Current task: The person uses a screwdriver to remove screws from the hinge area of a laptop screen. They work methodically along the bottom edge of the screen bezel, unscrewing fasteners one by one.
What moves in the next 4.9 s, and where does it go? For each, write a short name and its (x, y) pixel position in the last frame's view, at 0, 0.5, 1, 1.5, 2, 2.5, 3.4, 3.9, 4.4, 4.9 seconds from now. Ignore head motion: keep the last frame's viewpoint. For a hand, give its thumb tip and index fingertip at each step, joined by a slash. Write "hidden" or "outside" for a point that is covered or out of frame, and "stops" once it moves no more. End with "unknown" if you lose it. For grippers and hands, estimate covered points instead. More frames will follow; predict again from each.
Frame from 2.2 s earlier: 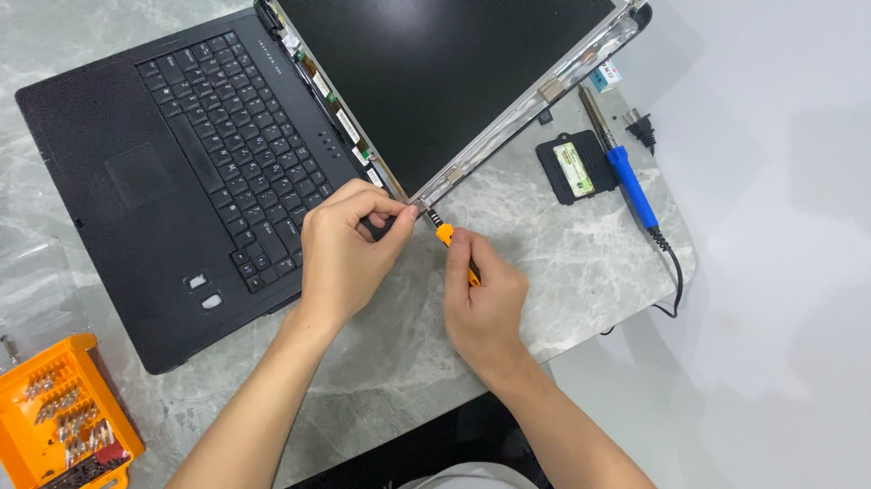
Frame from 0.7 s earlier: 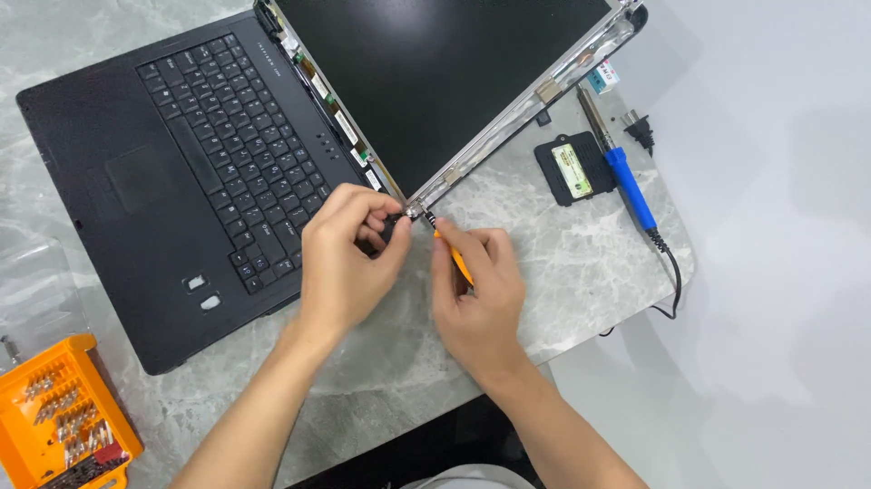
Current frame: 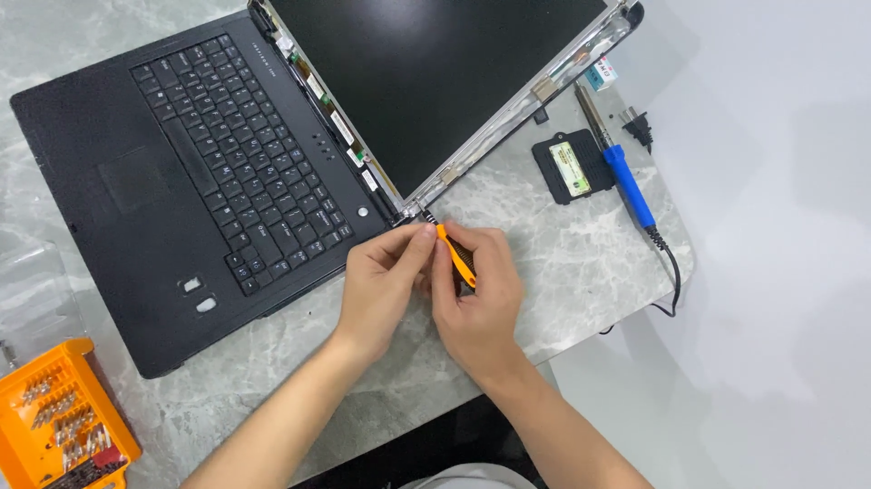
right hand: (439, 238)/(443, 219) (439, 243)/(438, 231) (440, 240)/(439, 233) (441, 241)/(438, 235) (437, 243)/(435, 237) (433, 246)/(430, 238) (437, 241)/(434, 236) (435, 241)/(436, 223) stops

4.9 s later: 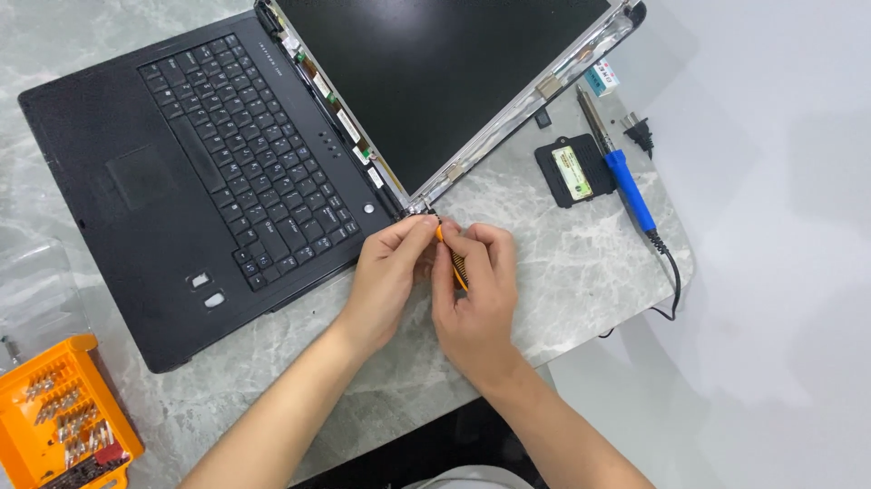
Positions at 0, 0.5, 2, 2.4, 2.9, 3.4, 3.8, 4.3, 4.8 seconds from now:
orange and black screwdriver: (448, 246) (447, 246) (459, 235) stops
left hand: (439, 213)/(467, 228) (438, 212)/(466, 227) (409, 234)/(387, 164) (404, 227)/(387, 164) stops
right hand: (446, 241)/(439, 228) (445, 241)/(438, 228) (456, 244)/(459, 220) (450, 243)/(456, 215) (466, 242)/(462, 215) (461, 246)/(454, 224) (460, 237)/(452, 220) (461, 239)/(460, 209) (457, 239)/(459, 211)

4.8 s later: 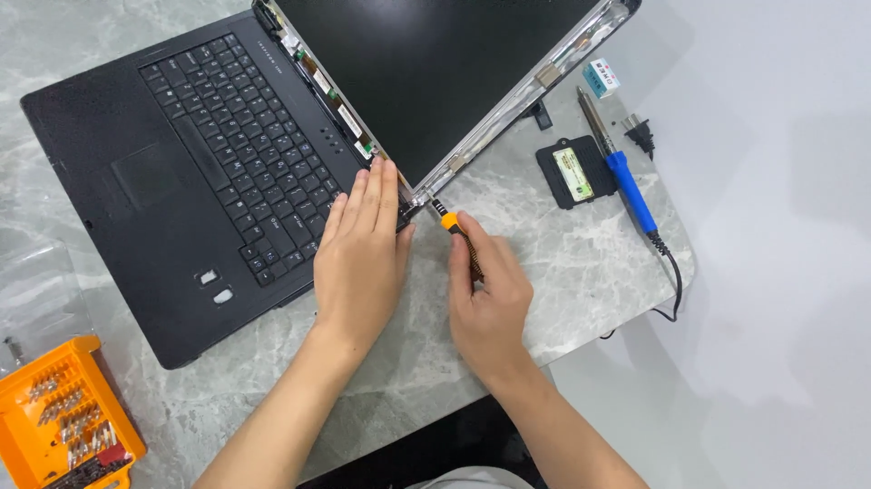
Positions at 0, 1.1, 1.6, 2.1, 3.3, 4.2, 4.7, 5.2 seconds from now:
right hand: (458, 242)/(460, 214) (452, 239)/(444, 213) (448, 231)/(441, 223) (452, 228)/(438, 234) (439, 230)/(447, 214) (450, 218)/(437, 224) (444, 225)/(451, 204) (447, 225)/(454, 203)

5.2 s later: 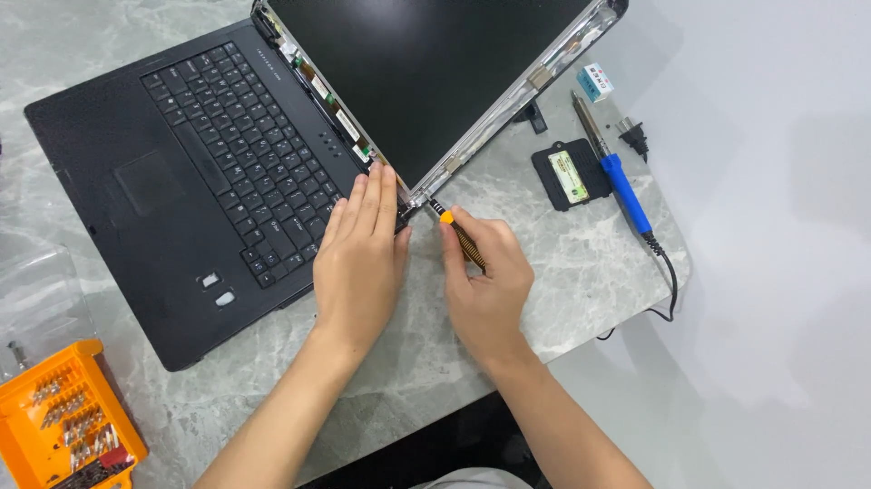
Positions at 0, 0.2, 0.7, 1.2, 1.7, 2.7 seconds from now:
right hand: (444, 226)/(450, 205) (445, 225)/(449, 203) (448, 228)/(438, 243) (438, 226)/(446, 213) (454, 218)/(440, 261) (427, 228)/(446, 211)

